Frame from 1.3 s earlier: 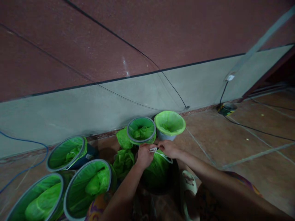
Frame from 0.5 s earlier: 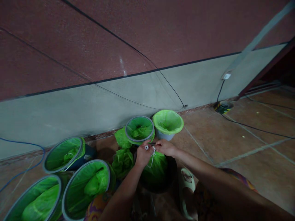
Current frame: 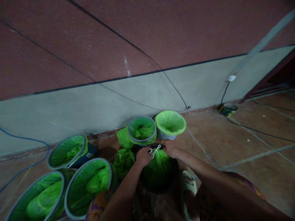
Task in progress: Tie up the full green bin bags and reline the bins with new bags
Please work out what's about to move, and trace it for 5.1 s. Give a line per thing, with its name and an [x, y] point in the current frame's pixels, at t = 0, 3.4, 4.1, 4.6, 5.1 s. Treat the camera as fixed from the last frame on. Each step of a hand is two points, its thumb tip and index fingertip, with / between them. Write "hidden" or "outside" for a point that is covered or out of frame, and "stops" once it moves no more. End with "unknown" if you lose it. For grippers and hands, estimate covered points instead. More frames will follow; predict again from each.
full green bin bag with white drawstring: [158, 167] [104, 142] stops
empty green bin bag: hidden [93, 157] [99, 150] [77, 149] [93, 137]
left hand: [151, 157]/[153, 152] [108, 138]/[106, 132] [66, 152]/[68, 148] [61, 158]/[67, 150] [76, 148]/[78, 142]
right hand: [165, 151]/[161, 147] [106, 141]/[108, 144] [128, 147]/[130, 141] [121, 168]/[122, 165] unknown

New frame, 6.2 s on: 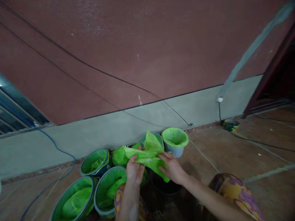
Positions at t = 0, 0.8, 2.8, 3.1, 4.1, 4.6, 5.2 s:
empty green bin bag: [150, 155] [173, 156] [171, 146] [166, 156] [178, 148] [173, 130] [167, 163]
left hand: [138, 154]/[141, 148] [170, 161]/[168, 161] [133, 166]/[133, 162] [138, 159]/[137, 154] [139, 164]/[138, 160] [129, 148]/[129, 143] [131, 158]/[132, 158]
right hand: [162, 165]/[157, 157] [168, 175]/[160, 163] [214, 165]/[208, 163] [197, 174]/[194, 164] [222, 153]/[221, 152] [237, 155]/[229, 153] [198, 203]/[187, 196]

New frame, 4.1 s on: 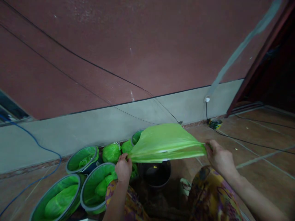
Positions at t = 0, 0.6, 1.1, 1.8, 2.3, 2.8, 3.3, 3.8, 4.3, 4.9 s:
empty green bin bag: [166, 143] [161, 125] [156, 158] [163, 168] [162, 173] [158, 178] [131, 196] [124, 210] [127, 205] [145, 162]
left hand: [128, 159]/[128, 155] [117, 143]/[118, 139] [120, 154]/[122, 154] [142, 170]/[138, 167] [140, 166]/[144, 169] [140, 175]/[138, 175] [104, 207]/[102, 204] unknown
right hand: [204, 147]/[203, 146] [215, 147]/[208, 146] [181, 192]/[172, 187] [167, 214]/[156, 204] outside/[151, 215] [162, 183]/[156, 175] [148, 183]/[147, 177] [140, 174]/[142, 168] [145, 165]/[143, 158] [172, 140]/[166, 136]

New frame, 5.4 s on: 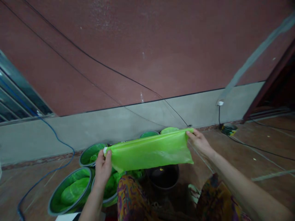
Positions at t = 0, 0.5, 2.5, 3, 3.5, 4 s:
empty green bin bag: [151, 152] [144, 180] [149, 172] [157, 169] [166, 169] [166, 167]
left hand: [111, 151]/[111, 153] [115, 168]/[112, 172] [108, 171]/[110, 173] [154, 163]/[154, 164] [163, 167]/[165, 163] [154, 159]/[158, 158]
right hand: [186, 132]/[183, 133] [173, 148]/[174, 151] [183, 165]/[185, 167] [177, 171]/[172, 167] [169, 166]/[167, 167] [175, 166]/[173, 167]

